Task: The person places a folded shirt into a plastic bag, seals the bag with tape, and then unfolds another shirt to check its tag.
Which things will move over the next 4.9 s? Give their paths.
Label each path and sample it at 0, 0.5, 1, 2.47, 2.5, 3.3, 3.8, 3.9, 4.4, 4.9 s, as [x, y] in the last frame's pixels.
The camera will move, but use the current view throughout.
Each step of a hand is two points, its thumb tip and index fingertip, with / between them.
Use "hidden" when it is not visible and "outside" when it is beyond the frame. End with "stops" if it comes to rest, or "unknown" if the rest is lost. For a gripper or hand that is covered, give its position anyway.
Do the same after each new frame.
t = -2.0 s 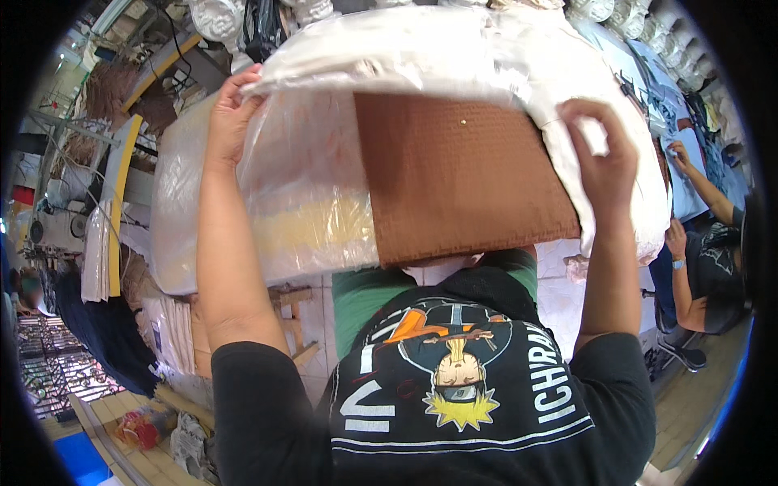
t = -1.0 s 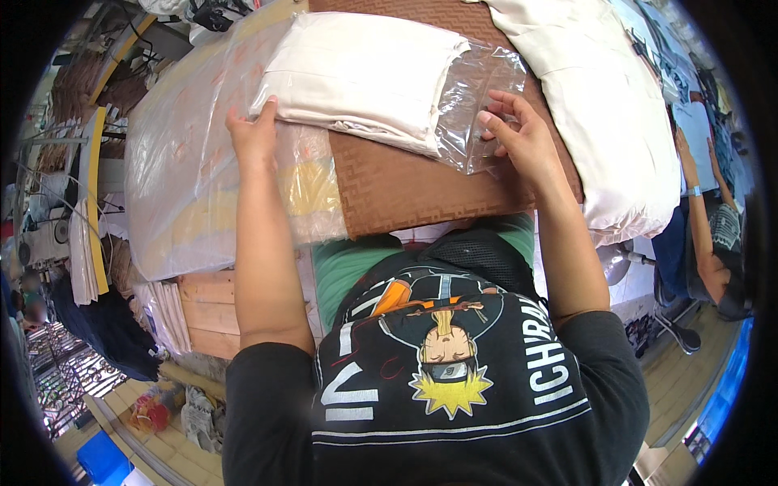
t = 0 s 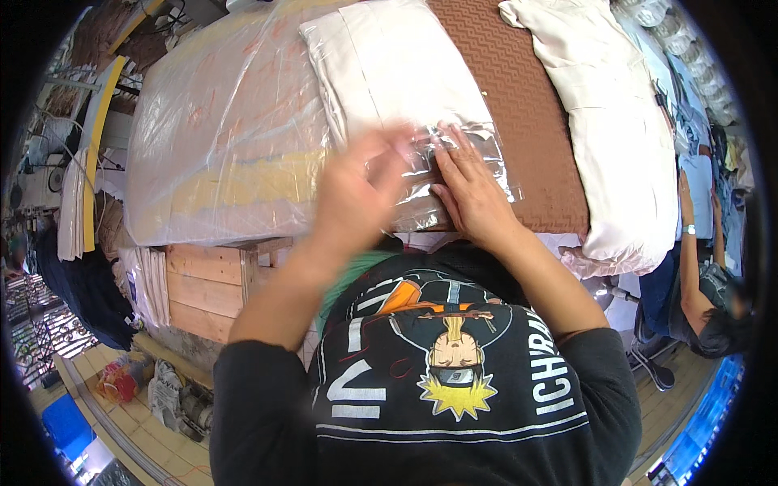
folded cream garment in clear plastic bag: [389, 75] [392, 74] [392, 74] [408, 70] [409, 69] [424, 81] [416, 77] [416, 77] [424, 93] [415, 113]
left hand: [405, 151]/[406, 129] [439, 174]/[418, 118] [446, 218]/[434, 165] [408, 180]/[378, 118] [410, 189]/[382, 123] [427, 242]/[427, 176] [426, 247]/[433, 182] [425, 246]/[433, 182] [422, 282]/[426, 238] [311, 196]/[315, 200]
right hand: [438, 184]/[437, 139] [431, 157]/[425, 113] [429, 156]/[420, 110] [397, 171]/[452, 116] unknown

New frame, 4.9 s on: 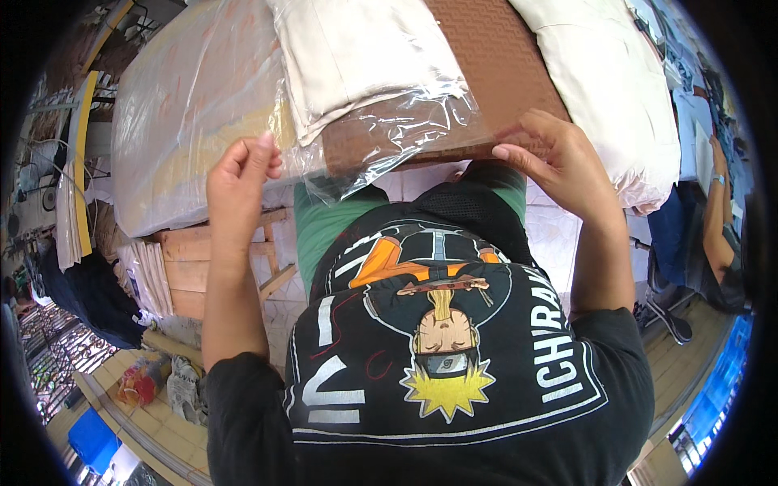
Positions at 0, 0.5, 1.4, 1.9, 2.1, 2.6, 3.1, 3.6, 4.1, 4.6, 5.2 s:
folded cream garment in clear plastic bag: [362, 46] [365, 37] [368, 52] [366, 50] [368, 48] [352, 48] [352, 48] [360, 25] [361, 40] [368, 45] [377, 21]
left hand: [265, 140]/[275, 147] [354, 148]/[364, 110] [334, 187]/[340, 194] [343, 124]/[340, 84] [357, 121]/[364, 82] [294, 480]/[322, 466] outside [395, 91]/[384, 34] [358, 11]/outside [289, 4]/[272, 8] outside
right hand: [500, 158]/[507, 140] [440, 167]/[435, 160] [391, 181]/[391, 174] [394, 191]/[397, 188] [400, 202]/[406, 200] outside [690, 185]/[650, 157] outside outside outside outside

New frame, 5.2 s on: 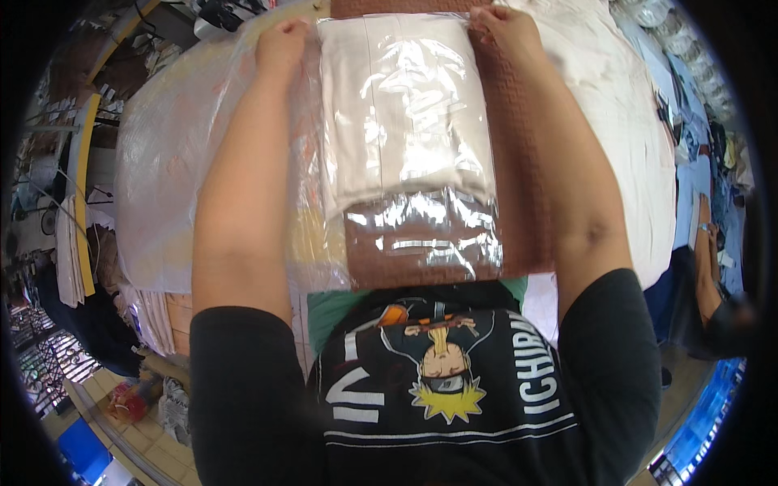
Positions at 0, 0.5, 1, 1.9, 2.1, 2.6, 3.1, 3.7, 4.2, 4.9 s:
folded cream garment in clear plastic bag: [402, 102] [404, 101] [406, 93] [407, 116] [406, 118] [412, 111] [412, 111] [407, 135] [410, 143] [408, 145]
left hand: [305, 24]/[300, 29] [307, 189]/[312, 181] [332, 196]/[322, 200] [334, 254]/[334, 246] [328, 259]/[331, 251] [331, 225]/[338, 194] [351, 226]/[366, 212] [332, 196]/[340, 190] [336, 255]/[340, 236] [338, 246]/[344, 230]
right hand: [471, 24]/[475, 34] [507, 186]/[500, 196] [496, 192]/[504, 202] [502, 242]/[501, 235] [501, 243]/[501, 237] [504, 240]/[526, 189] [509, 204]/[501, 184] [498, 185]/[492, 178] [507, 251]/[516, 213] [507, 237]/[511, 195]

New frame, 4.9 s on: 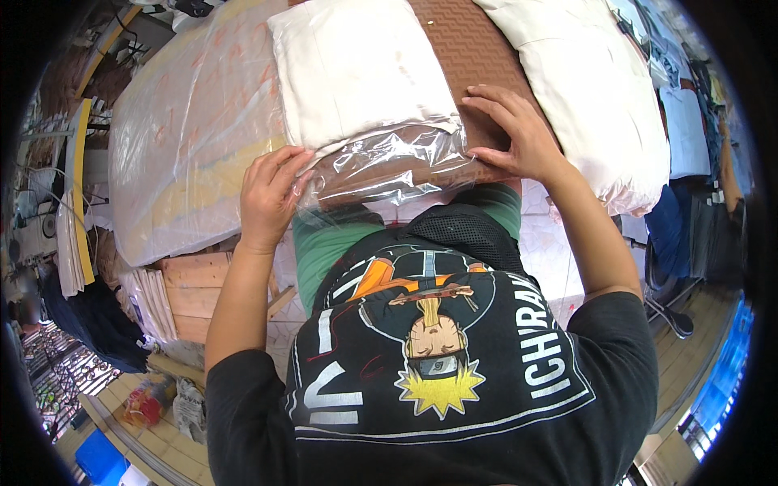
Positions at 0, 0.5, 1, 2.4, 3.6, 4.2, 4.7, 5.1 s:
folded cream garment in clear plastic bag: [360, 70] [358, 68] [360, 69] outside [371, 44] [371, 44] [371, 44] [375, 39]
left hand: [306, 175]/[308, 154] [282, 162]/[290, 159] [292, 167]/[299, 174] outside [366, 14]/outside [291, 143]/[288, 100] [313, 141]/[321, 113] [308, 136]/[319, 118]
right hand: [478, 147]/[470, 100] [462, 127]/[473, 132] [473, 132]/[465, 141] unknown

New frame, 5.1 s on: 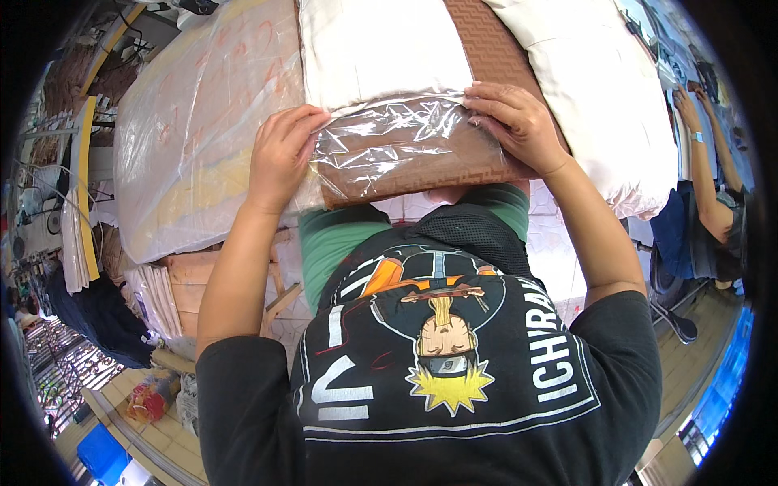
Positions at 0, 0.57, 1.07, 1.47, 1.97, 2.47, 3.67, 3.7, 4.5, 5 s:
folded cream garment in clear plastic bag: [382, 36] [382, 55] [380, 51] [380, 51] [378, 50] [378, 48] [374, 43] stops
left hand: [314, 135]/[326, 117] [306, 104]/[315, 106] [302, 80]/[313, 81] [303, 77]/[314, 83] [305, 73]/[311, 84] [303, 64]/[305, 70] [394, 93]/[350, 55] [386, 95]/[337, 59] [377, 26]/[353, 2] [371, 31]/[348, 6]
right hand: [483, 115]/[474, 105] [470, 76]/[474, 85] [467, 72]/[474, 85] [457, 45]/[455, 53] [453, 47]/[456, 57] [455, 49]/[458, 60] [394, 92]/[402, 47] [396, 93]/[404, 47] [386, 19]/outside [378, 23]/outside

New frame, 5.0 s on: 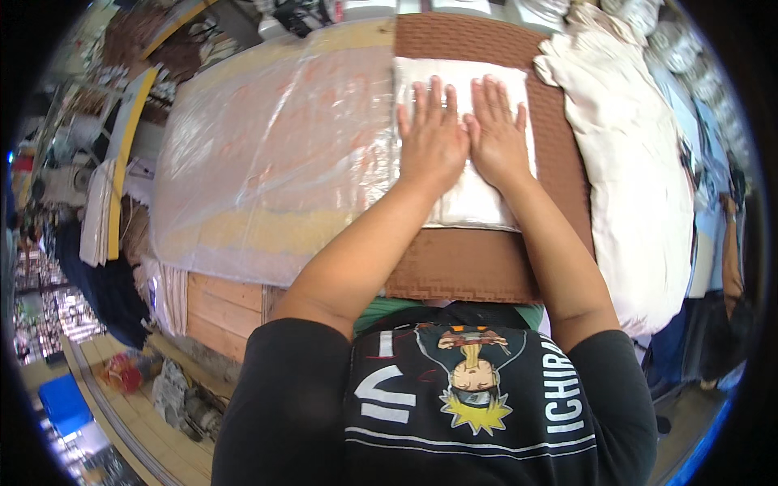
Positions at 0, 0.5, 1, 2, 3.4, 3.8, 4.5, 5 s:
folded cream garment in clear plastic bag: [462, 140] [462, 140] [462, 140] [462, 140] [514, 140] [539, 163] [466, 216] [466, 216]
left hand: [464, 125]/[448, 88] [460, 103]/[439, 76] [465, 108]/[446, 76] [393, 124]/[376, 96] outside [382, 21]/[390, 15] outside outside
right hand: [471, 117]/[479, 82] [478, 97]/[487, 67] [471, 105]/[483, 76] [511, 122]/[530, 85] [670, 129]/[648, 98] [688, 156]/[669, 134] outside [565, 306]/[553, 284]

